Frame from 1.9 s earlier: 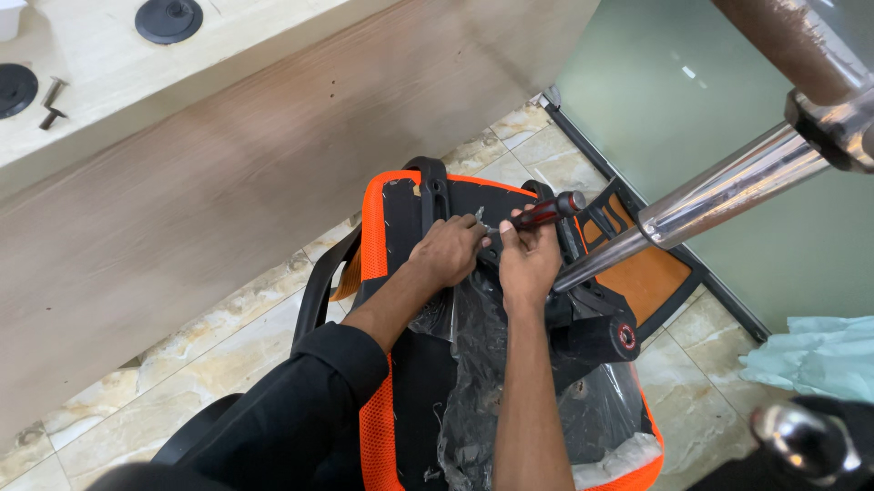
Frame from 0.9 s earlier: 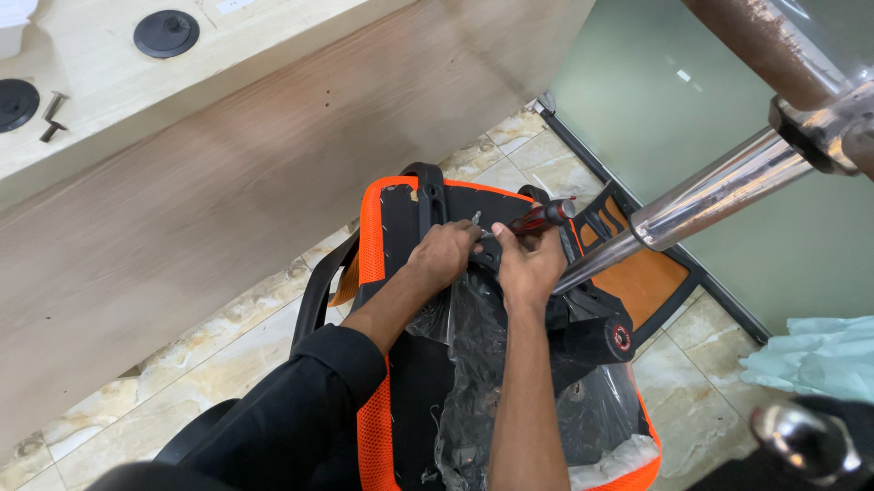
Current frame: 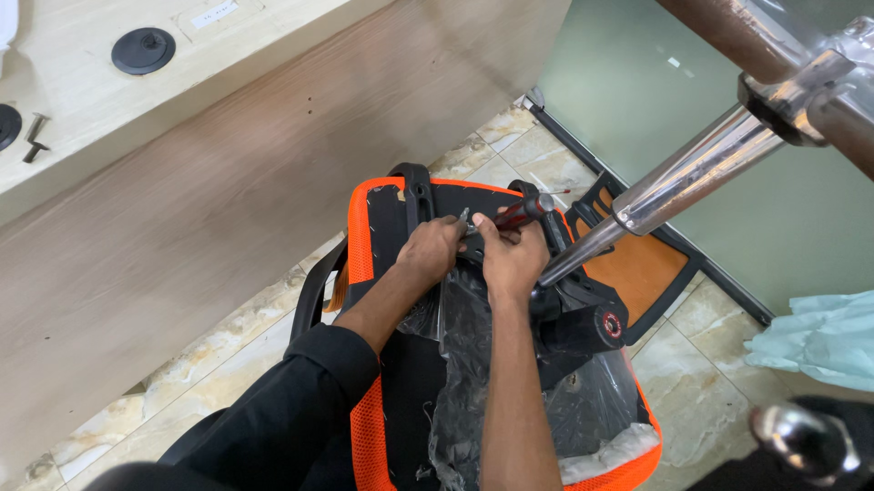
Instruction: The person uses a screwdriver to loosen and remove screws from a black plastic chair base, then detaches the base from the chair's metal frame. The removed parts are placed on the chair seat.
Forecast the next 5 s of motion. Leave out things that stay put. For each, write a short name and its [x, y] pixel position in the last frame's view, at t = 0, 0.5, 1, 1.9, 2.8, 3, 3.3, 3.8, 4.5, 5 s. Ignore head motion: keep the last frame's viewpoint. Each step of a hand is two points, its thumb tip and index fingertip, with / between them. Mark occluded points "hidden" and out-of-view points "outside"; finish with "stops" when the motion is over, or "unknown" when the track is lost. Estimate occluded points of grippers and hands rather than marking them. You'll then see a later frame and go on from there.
left hand: [463, 245]/[457, 240] [462, 247]/[458, 241] [465, 251]/[458, 232] [462, 250]/[461, 240] [461, 246]/[470, 240] [463, 248]/[469, 240] [458, 252]/[467, 241] [452, 259]/[467, 238] [454, 258]/[471, 238] [459, 250]/[461, 240]

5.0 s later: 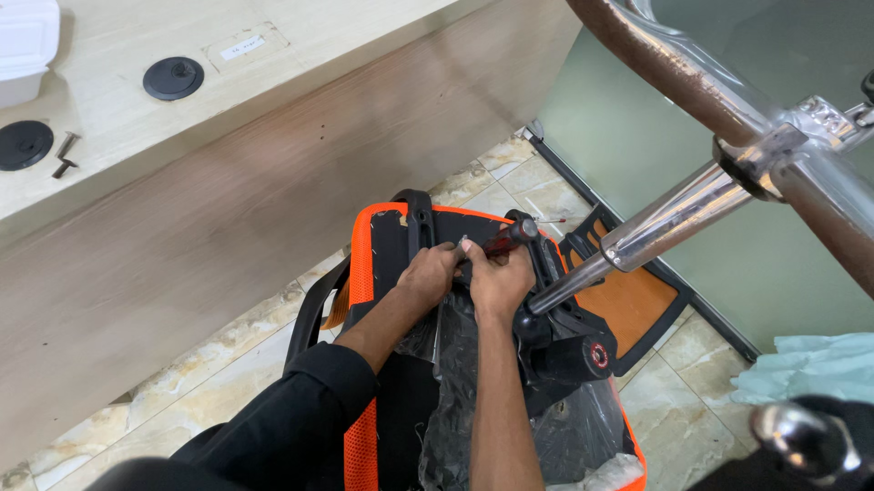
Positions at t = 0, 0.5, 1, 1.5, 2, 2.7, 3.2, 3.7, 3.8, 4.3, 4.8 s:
red and black screwdriver: [503, 241] [501, 240] [516, 242] [520, 246] [522, 247] [521, 248] [513, 241] [518, 239] [512, 241] [518, 244] [510, 245]
right hand: [469, 246]/[494, 236] [468, 245]/[487, 237] [485, 248]/[506, 230] [491, 250]/[514, 232] [485, 253]/[508, 235] [491, 256]/[524, 231] [481, 249]/[500, 232] [481, 248]/[507, 230] [480, 250]/[504, 227] [483, 250]/[503, 245] [477, 248]/[503, 235]

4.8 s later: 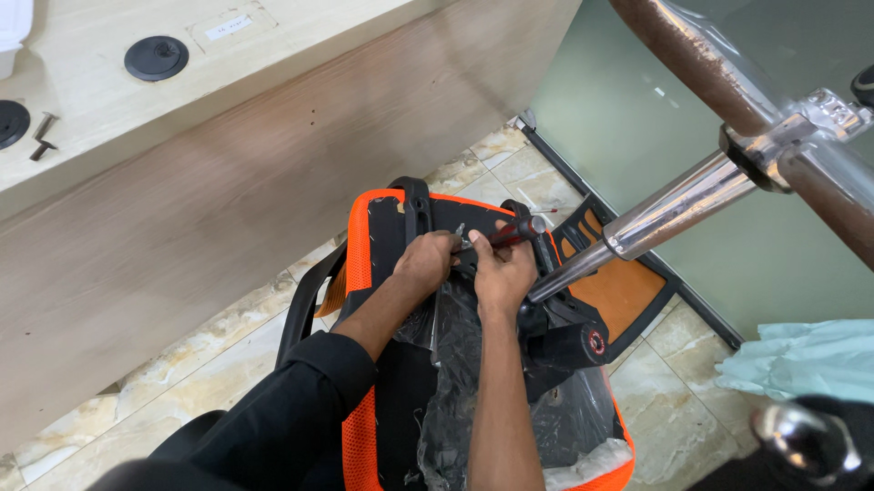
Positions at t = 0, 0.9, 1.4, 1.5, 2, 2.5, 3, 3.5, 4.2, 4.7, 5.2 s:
right hand: [473, 238]/[500, 225] [498, 224]/[531, 207] [496, 228]/[518, 222] [498, 233]/[523, 221] [499, 234]/[525, 217] [491, 229]/[514, 218] [489, 228]/[509, 224] [491, 226]/[514, 219] [480, 229]/[499, 220] [482, 222]/[504, 226] [482, 236]/[516, 214]

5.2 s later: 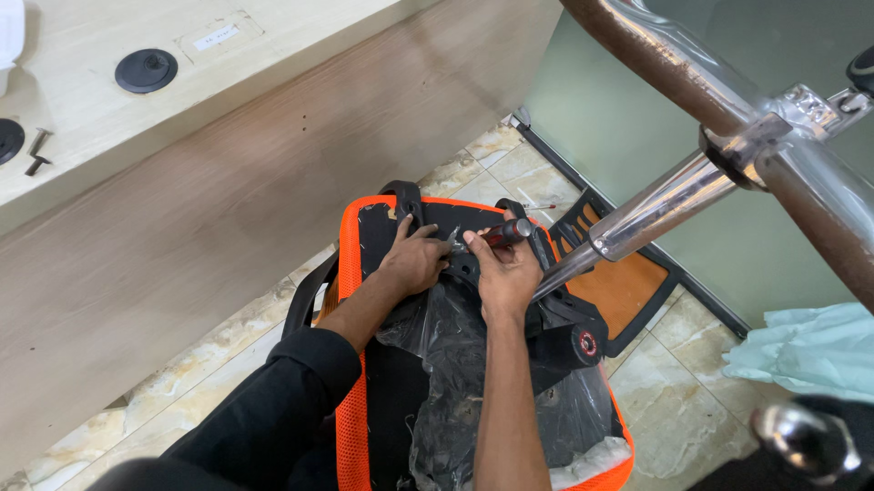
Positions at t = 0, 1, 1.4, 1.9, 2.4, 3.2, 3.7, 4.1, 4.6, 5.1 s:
right hand: [471, 239]/[505, 215] [475, 239]/[499, 225] [487, 243]/[503, 217] [476, 239]/[495, 215] [466, 229]/[494, 221] [479, 232]/[497, 218] [506, 212]/[508, 222] [473, 217]/[498, 212] [482, 233]/[504, 206] [489, 220]/[508, 214]

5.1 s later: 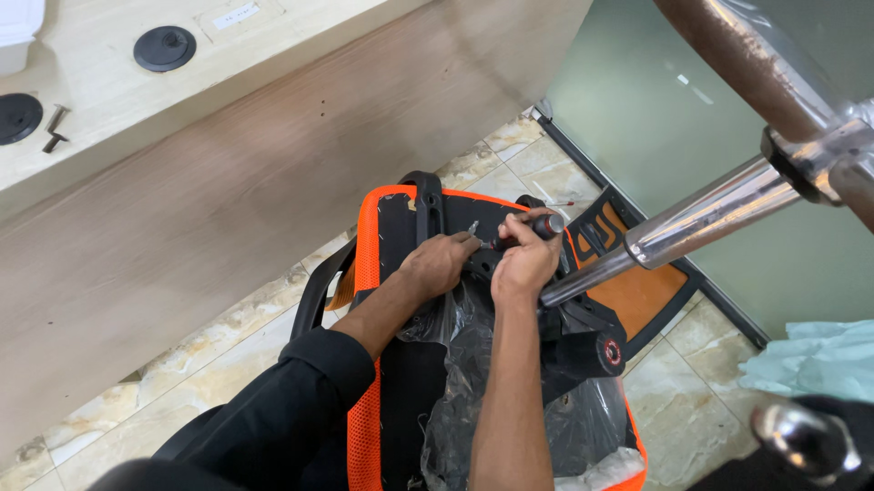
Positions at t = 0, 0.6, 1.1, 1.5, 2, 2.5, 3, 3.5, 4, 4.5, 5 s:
red and black screwdriver: [530, 232] [517, 228] [517, 219] [520, 222] [519, 230] [523, 225] [522, 221] [521, 225] [530, 224] [529, 222] [532, 217]
left hand: [453, 267]/[475, 246] [456, 258]/[473, 242] [463, 253]/[469, 243] [459, 253]/[469, 244] [454, 254]/[470, 244] [453, 277]/[463, 233] [462, 253]/[453, 243] [469, 258]/[458, 243] [464, 256]/[432, 193] [460, 252]/[448, 202] [454, 245]/[461, 221]
right hand: [512, 216]/[533, 211] [496, 227]/[531, 203] [497, 216]/[549, 193] [503, 222]/[536, 206] [510, 226]/[537, 211] [516, 228]/[548, 196] [513, 217]/[550, 192] [516, 221]/[551, 191] [517, 212]/[555, 195] stops

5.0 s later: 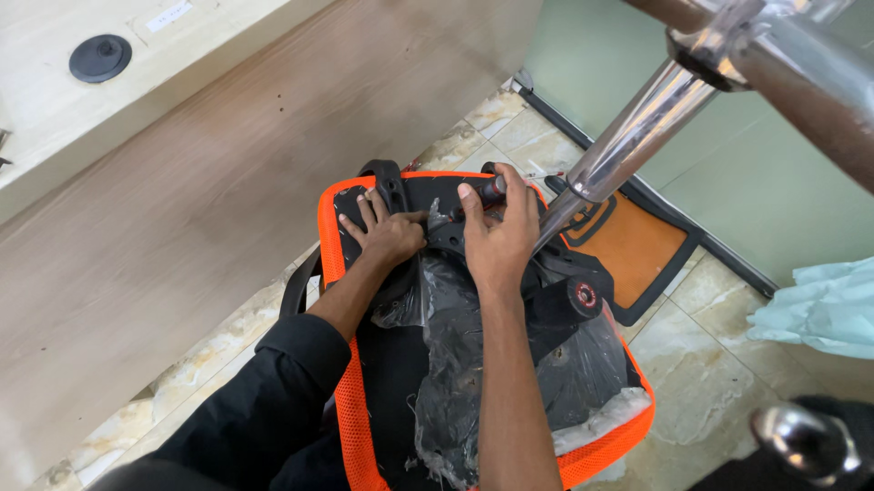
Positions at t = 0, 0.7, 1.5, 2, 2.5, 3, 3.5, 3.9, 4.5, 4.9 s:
red and black screwdriver: [481, 198] [478, 195] [463, 195] [470, 205] [462, 206] [471, 213] [466, 204] [472, 205] [461, 229] [466, 246]
left hand: [420, 239]/[425, 214] [417, 240]/[424, 232] unknown
right hand: [464, 192]/[497, 167] [457, 187]/[496, 170] [454, 199]/[492, 161] [449, 215]/[473, 185] [449, 225]/[458, 187] [451, 224]/[469, 194] [438, 216]/[463, 192] [452, 227]/[463, 191] [429, 239]/[439, 234] [426, 243]/[428, 240]

